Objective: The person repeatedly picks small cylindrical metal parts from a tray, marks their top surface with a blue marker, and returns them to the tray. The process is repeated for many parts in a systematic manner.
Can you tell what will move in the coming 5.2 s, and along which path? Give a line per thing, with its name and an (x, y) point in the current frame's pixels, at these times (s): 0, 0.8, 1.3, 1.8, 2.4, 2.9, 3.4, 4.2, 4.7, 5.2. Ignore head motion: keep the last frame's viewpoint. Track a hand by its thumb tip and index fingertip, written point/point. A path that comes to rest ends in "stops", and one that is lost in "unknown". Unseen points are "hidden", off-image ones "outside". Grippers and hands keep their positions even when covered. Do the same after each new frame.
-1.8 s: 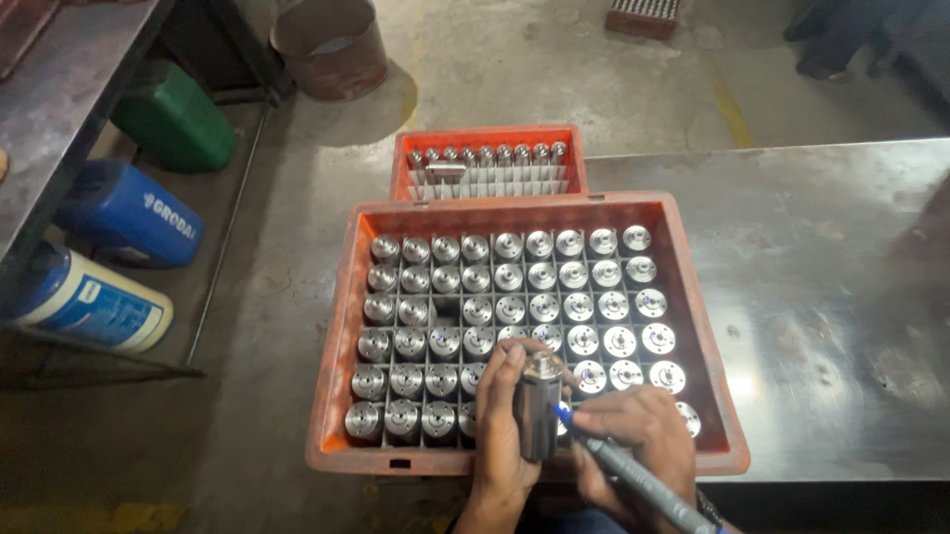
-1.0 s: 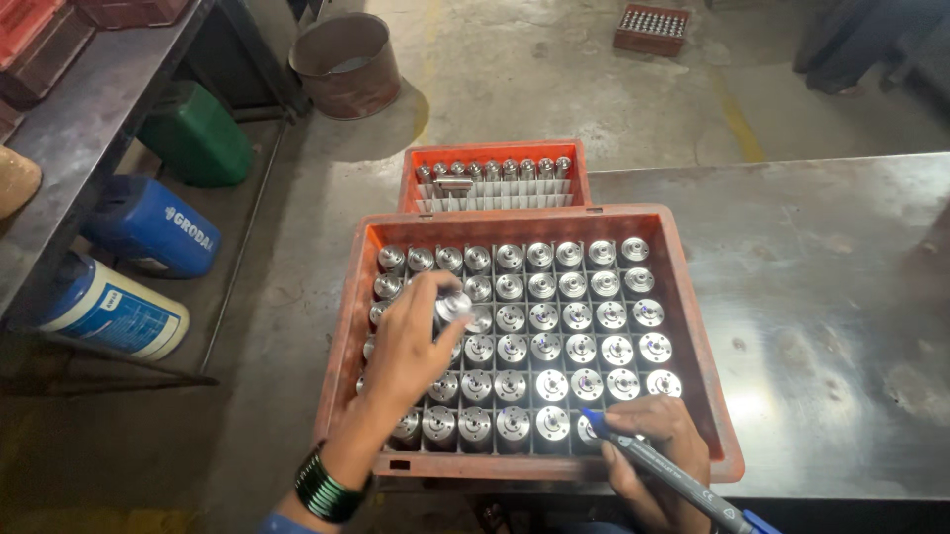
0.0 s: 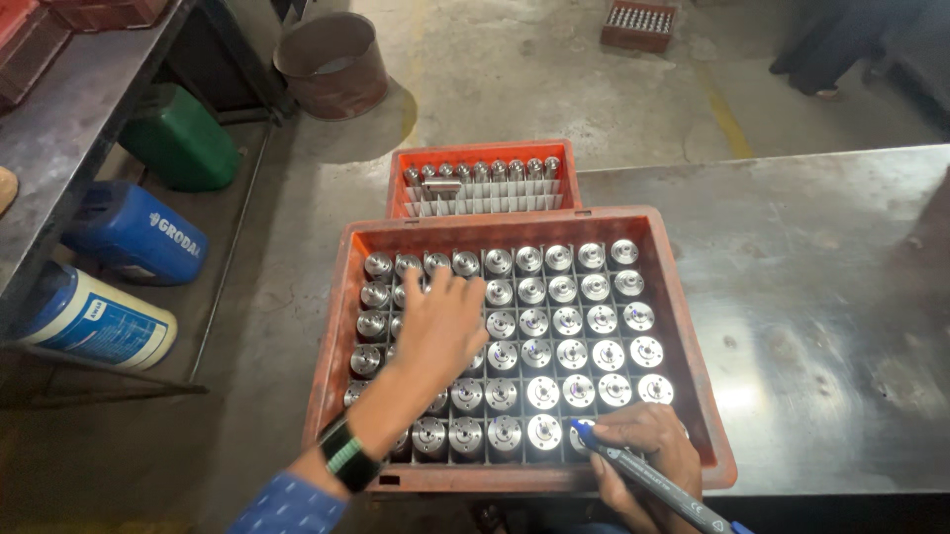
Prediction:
blue marker with grey barrel: (658, 485) (616, 499) (617, 489) (614, 509) (647, 488) (641, 493) (656, 489) (652, 489) (618, 521) (657, 499)
steel cylindrical part: (486, 358) (515, 413) (523, 421) (519, 414) (462, 314) (463, 320) stops
steel cylindrical part: (500, 323) (500, 323) (500, 323) (500, 323) (500, 323) (489, 293) (471, 241) (527, 424) (527, 421) (509, 389)
left hand: (485, 327)/(477, 284) (500, 376)/(511, 366) (493, 373)/(525, 370) (492, 361)/(509, 358) (476, 331)/(466, 295) (518, 343)/(506, 296) (451, 278)/(405, 208) (504, 385)/(526, 372) (502, 375)/(529, 366) (514, 356)/(496, 335)
right hand: (599, 454)/(608, 431) (573, 469)/(579, 444) (566, 460)/(576, 444) (572, 475)/(578, 450) (593, 460)/(604, 436) (589, 466)/(597, 440) (598, 462)/(607, 436) (574, 457)/(585, 431) (573, 479)/(578, 456) (596, 466)/(607, 442)

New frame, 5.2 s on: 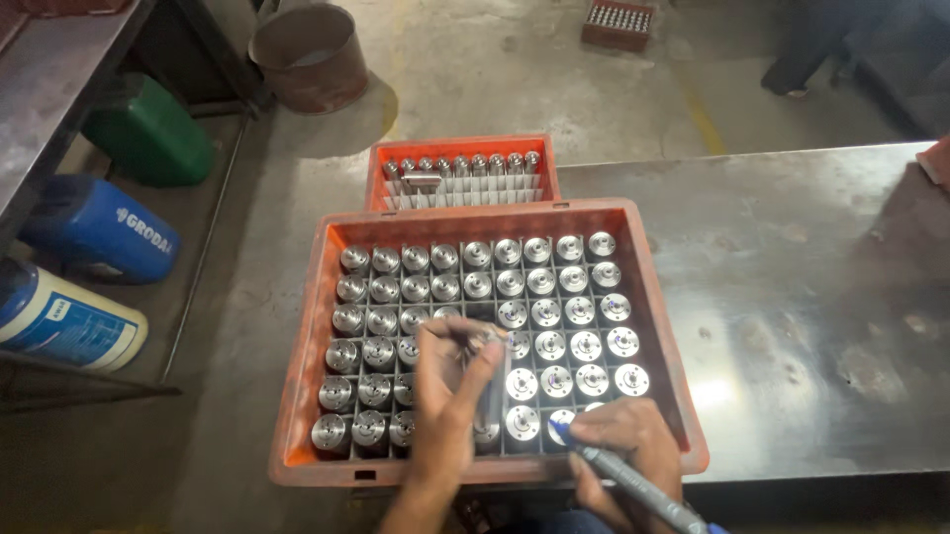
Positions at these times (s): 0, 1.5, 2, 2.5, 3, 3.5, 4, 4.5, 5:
blue marker with grey barrel: (632, 484) (660, 473) (655, 466) (617, 477) (599, 505) (686, 478) (720, 477) (740, 473) (713, 478)
steel cylindrical part: (488, 380) hidden (478, 317) stops
steel cylindrical part: (512, 313) (514, 296) (504, 369) (517, 408) (516, 415) (515, 345) (514, 334) (513, 324) (511, 314)
steel cylindrical part: (546, 311) (546, 311) (546, 311) (546, 311) (546, 311) (546, 311) (546, 311) (523, 351) (491, 407)
left hand: (493, 347)/(475, 327) (515, 291)/(505, 249) (472, 352)/(521, 341) (519, 379)/(508, 359) (499, 369)/(516, 357) (520, 333)/(504, 309) (552, 331)/(549, 280) (565, 307)/(572, 262) (463, 366)/(491, 348)
right hand: (574, 454)/(584, 430) (593, 443)/(603, 416) (598, 443)/(609, 416) (564, 443)/(575, 426) (557, 465)/(565, 447) (598, 438)/(604, 412) (626, 433)/(638, 404) (640, 431)/(655, 410) (618, 442)/(630, 415)

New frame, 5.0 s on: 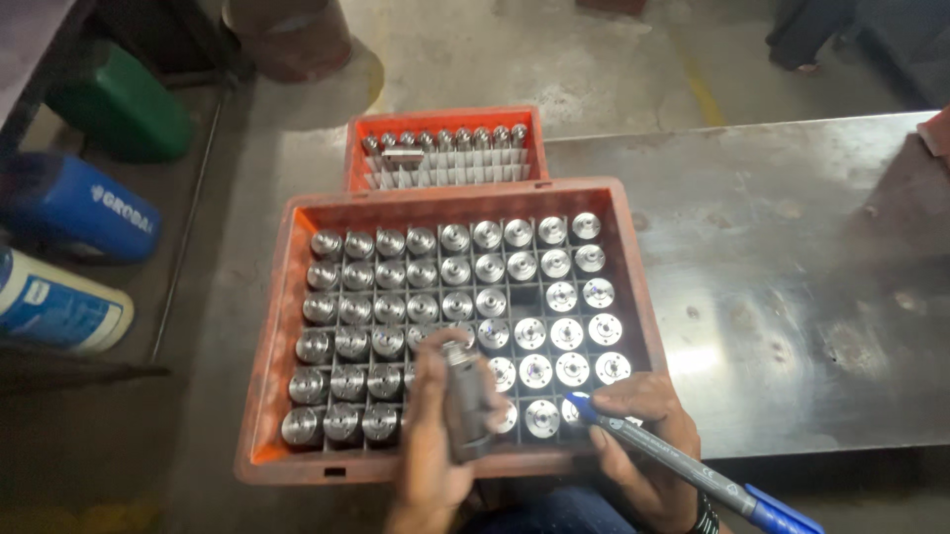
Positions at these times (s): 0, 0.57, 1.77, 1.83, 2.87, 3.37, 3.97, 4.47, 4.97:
blue marker with grey barrel: (690, 469) (611, 496) (724, 478) (725, 479) (723, 461) (644, 475) (613, 497) (708, 488) (741, 477)
steel cylindrical part: (466, 400) (512, 403) (533, 293) (534, 293) (528, 298) stops
steel cylindrical part: (561, 297) (561, 297) (561, 297) (561, 297) (495, 256) (525, 399) (518, 402) (539, 383) (571, 286)
left hand: (437, 359)/(468, 338) (493, 356)/(519, 351) (536, 303)/(539, 263) (529, 308)/(530, 269) (449, 276)/(449, 221) (506, 352)/(527, 345) (500, 358)/(521, 348) (557, 346)/(544, 326) (556, 297)/(581, 268)
right hand: (597, 432)/(609, 405) (558, 456)/(566, 433) (630, 432)/(651, 410) (629, 433)/(650, 410) (644, 427)/(661, 404) (579, 444)/(591, 418) (568, 459)/(574, 435) (618, 448)/(633, 418) (653, 434)/(674, 412)

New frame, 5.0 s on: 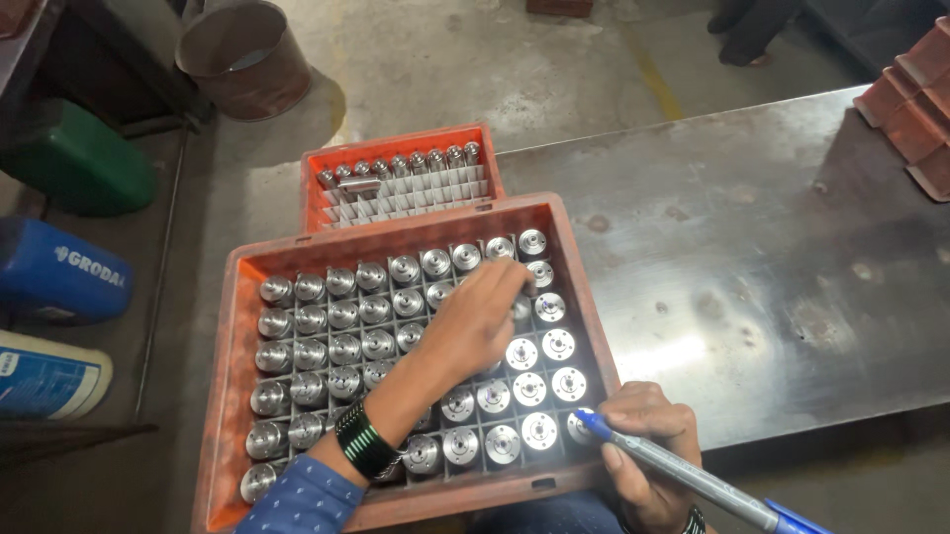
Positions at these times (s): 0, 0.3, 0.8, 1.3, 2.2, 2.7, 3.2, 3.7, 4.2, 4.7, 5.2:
blue marker with grey barrel: (693, 478) (692, 475) (688, 465) (651, 484) (572, 520) (686, 499) (706, 513) (703, 500) (638, 492) (562, 510) (571, 501)
steel cylindrical part: (549, 307) (552, 307) (451, 368) (482, 411) (488, 429) (514, 338) (552, 308) stops
steel cylindrical part: (558, 344) (558, 344) (558, 344) (558, 344) (558, 344) (558, 344) (558, 344) (568, 333) (447, 404) (461, 427) (474, 431)
left hand: (511, 315)/(530, 285) (544, 326)/(560, 291) (410, 329)/(463, 299) (438, 368)/(488, 351) (449, 378)/(478, 371) (529, 342)/(505, 311) (558, 374)/(577, 323) (554, 353)/(585, 305) (396, 372)/(452, 350) (448, 393)/(465, 372) (431, 381)/(463, 375)
right hand: (609, 443)/(625, 420) (614, 447)/(629, 423) (620, 445)/(635, 416) (584, 458)/(594, 427) (522, 475)/(525, 459) (605, 463)/(622, 434) (628, 479)/(650, 450) (627, 471)/(645, 443) (557, 464)/(562, 436) (510, 476)/(510, 455) (514, 468)/(517, 454)

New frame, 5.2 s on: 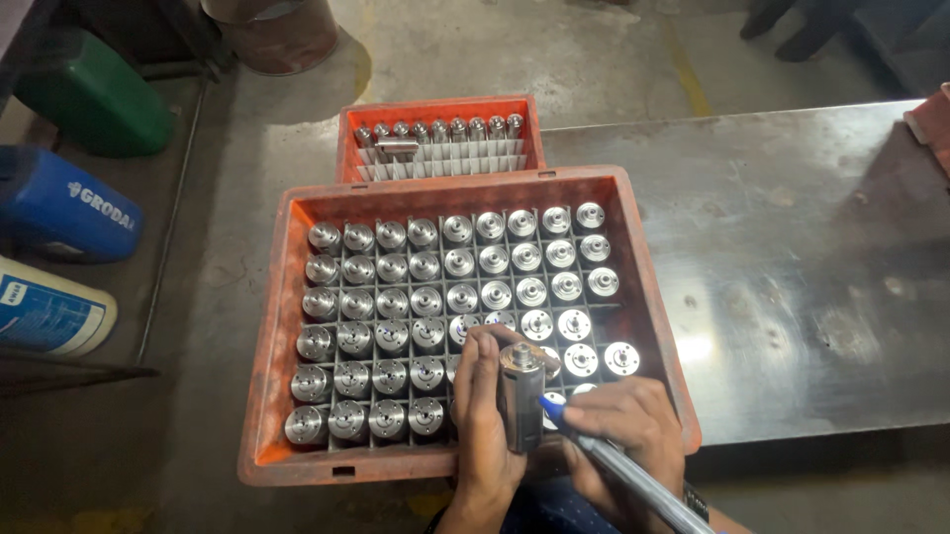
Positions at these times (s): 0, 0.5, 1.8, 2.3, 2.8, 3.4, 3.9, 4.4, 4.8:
blue marker with grey barrel: (629, 473) (785, 482) (777, 478) (703, 467) (633, 481) (619, 488) (672, 466) (677, 470) (701, 472)
steel cylindrical part: (521, 398) (627, 298) (613, 317) stops
steel cylindrical part: (573, 325) hidden (575, 308) (507, 380) (516, 402) (515, 404) (512, 373) (519, 390) (568, 344)
left hand: (482, 344)/(511, 343) (642, 318)/(612, 268) (561, 340)/(561, 291) (467, 342)/(520, 341) (482, 350)/(523, 344) (468, 342)/(512, 350) (465, 344)/(506, 335) (490, 355)/(509, 341) (601, 362)/(564, 326)
right hand: (567, 436)/(578, 422) (689, 442)/(705, 413) (693, 456)/(707, 423) (604, 437)/(612, 409) (572, 450)/(580, 423) (567, 461)/(572, 433) (616, 458)/(633, 421) (622, 457)/(641, 425) (665, 457)/(705, 430)

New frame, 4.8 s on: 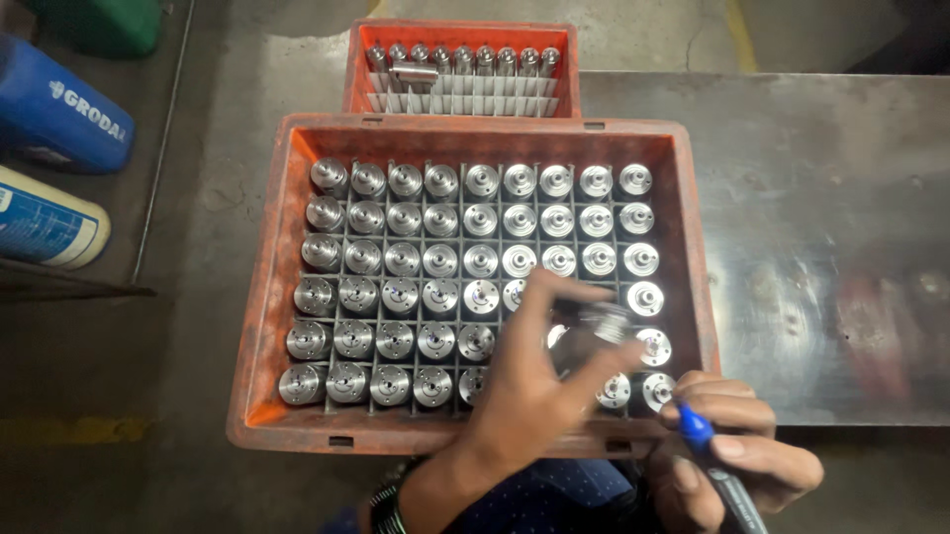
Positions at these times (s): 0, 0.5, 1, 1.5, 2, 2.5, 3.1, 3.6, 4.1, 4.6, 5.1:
blue marker with grey barrel: (727, 484) (748, 493) (752, 487) (762, 468) (645, 500) (686, 489) (789, 478) (781, 475) (783, 474) (783, 474) (713, 496)
steel cylindrical part: (597, 329) (601, 301) stops
steel cylindrical part: (567, 294) (578, 286) (593, 275) (552, 363) (554, 380) (556, 383) (560, 349) (580, 303) (561, 296) stops
steel cylindrical part: (515, 295) (515, 295) (515, 295) (515, 295) (515, 295) (515, 295) hidden hidden (514, 289) (498, 352) (545, 369)
left hand: (635, 357)/(595, 308) (589, 294)/(621, 264) (541, 318)/(574, 265) (521, 314)/(554, 307) (553, 341)/(556, 320) (516, 321)/(544, 316) (520, 306)/(545, 295) (598, 324)/(594, 274) (531, 317)/(531, 267) (480, 311)/(518, 276) (510, 321)/(546, 308)
right hand: (687, 460)/(738, 439) (707, 462)/(757, 450) (702, 444)/(755, 433) (644, 416)/(668, 384) (595, 438)/(621, 426) (602, 425)/(626, 413) (670, 425)/(705, 404) (670, 423)/(701, 402) (664, 413)/(696, 398) (662, 413)/(695, 397) (612, 449)/(637, 423)

